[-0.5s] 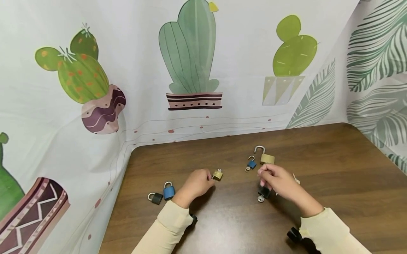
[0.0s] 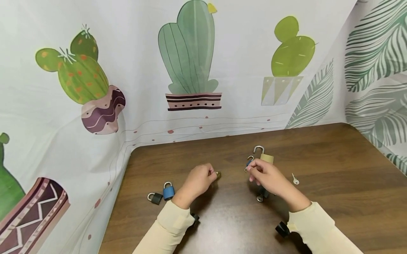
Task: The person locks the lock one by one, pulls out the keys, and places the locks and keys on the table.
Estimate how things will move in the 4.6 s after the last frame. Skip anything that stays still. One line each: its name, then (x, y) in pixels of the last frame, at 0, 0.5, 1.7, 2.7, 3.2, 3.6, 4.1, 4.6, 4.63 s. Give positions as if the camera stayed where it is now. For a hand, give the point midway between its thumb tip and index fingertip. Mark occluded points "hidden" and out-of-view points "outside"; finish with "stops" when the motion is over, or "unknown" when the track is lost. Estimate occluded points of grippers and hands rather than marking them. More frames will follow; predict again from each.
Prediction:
small brass padlock: (218, 174) (222, 169) (227, 170) (228, 169) (229, 168) (230, 169) (230, 168) (228, 165) (228, 164)
left hand: (210, 175) (216, 167) (218, 160) (217, 161) (220, 162) (221, 162) (222, 162) (221, 160) (220, 159)
right hand: (243, 170) (225, 170) (223, 175) (226, 173) stops

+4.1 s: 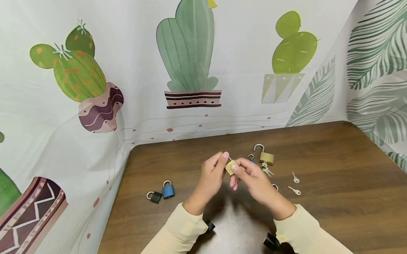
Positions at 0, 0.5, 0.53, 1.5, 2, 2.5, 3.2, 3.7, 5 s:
small brass padlock: (230, 167) (228, 164) (228, 164) (226, 161) (226, 161) (219, 157) (215, 154) (202, 152) (154, 157)
small silver key: hidden hidden hidden hidden hidden (228, 166) (231, 163) (237, 160) (285, 164)
left hand: (222, 161) (221, 159) (220, 158) (215, 156) (215, 156) (208, 152) (205, 149) (191, 148) (145, 155)
right hand: (227, 170) (226, 169) (226, 169) (226, 172) (225, 172) (223, 173) (224, 169) (230, 165) (276, 168)

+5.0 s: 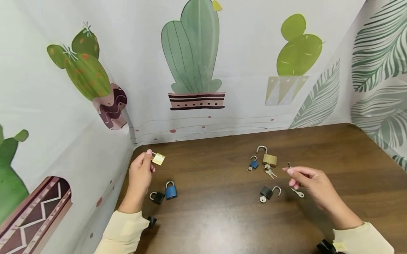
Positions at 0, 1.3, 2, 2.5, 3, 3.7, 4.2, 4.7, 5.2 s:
small brass padlock: (158, 159) (155, 177) (156, 180) stops
small silver key: (289, 167) (315, 185) (312, 188) stops
left hand: (149, 156) (146, 175) (148, 180) (148, 182) (148, 183) (147, 183) (144, 180) (152, 174) (160, 174)
right hand: (280, 171) (309, 189) (308, 191) (308, 192) (308, 192) (307, 192) (308, 190) (309, 190) (298, 187)

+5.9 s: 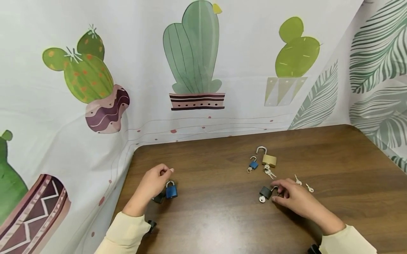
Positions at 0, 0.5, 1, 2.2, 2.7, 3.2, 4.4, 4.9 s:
dark gray padlock: (266, 192) (266, 192) (264, 190) (246, 175) (238, 173) (233, 172) (231, 170) (233, 172)
round-headed silver key: (262, 199) (262, 199) (262, 197) (244, 184) (235, 182) (231, 182) (229, 180) (232, 183)
left hand: (167, 172) (174, 170) (178, 171) (215, 174) (228, 175) (226, 176) (224, 175) (227, 177)
right hand: (267, 190) (262, 194) (261, 191) (244, 178) (235, 176) (229, 174) (237, 166) (235, 165)

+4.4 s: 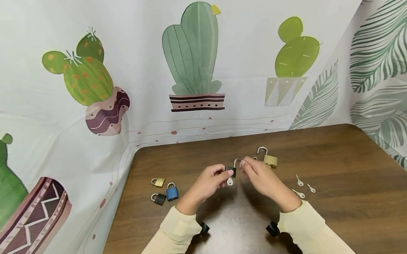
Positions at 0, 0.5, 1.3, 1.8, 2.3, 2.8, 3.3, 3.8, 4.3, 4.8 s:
dark gray padlock: (231, 171) (234, 173) (238, 177) (239, 177) (239, 177) (239, 179) (241, 185) (240, 180) (230, 167) (228, 163)
round-headed silver key: (230, 181) (233, 184) (236, 188) (235, 188) (235, 188) (234, 189) (242, 195) (239, 191) (232, 178) (230, 174)
left hand: (225, 176) (228, 178) (234, 182) (233, 181) (232, 181) (231, 181) (233, 186) (230, 183) (222, 171) (221, 168)
right hand: (238, 167) (235, 166) (234, 167) (236, 168) (235, 169) (233, 170) (233, 173) (234, 171) (232, 175) (225, 178)

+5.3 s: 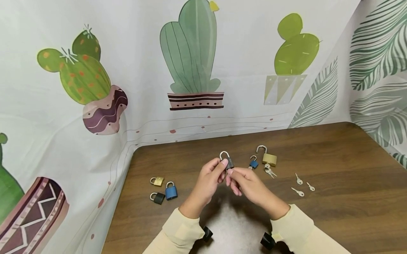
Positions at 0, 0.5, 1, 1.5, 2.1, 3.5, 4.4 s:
dark gray padlock: (227, 162) (226, 160) (225, 160) (222, 158) (221, 157) (202, 176) (195, 196)
round-headed silver key: (230, 171) (229, 170) (229, 170) (229, 168) (230, 165) (256, 174) (266, 185)
left hand: (221, 167) (220, 164) (219, 164) (216, 161) (215, 161) (195, 179) (190, 198)
right hand: (224, 178) (225, 179) (225, 180) (226, 180) (226, 177) (246, 177) (262, 191)

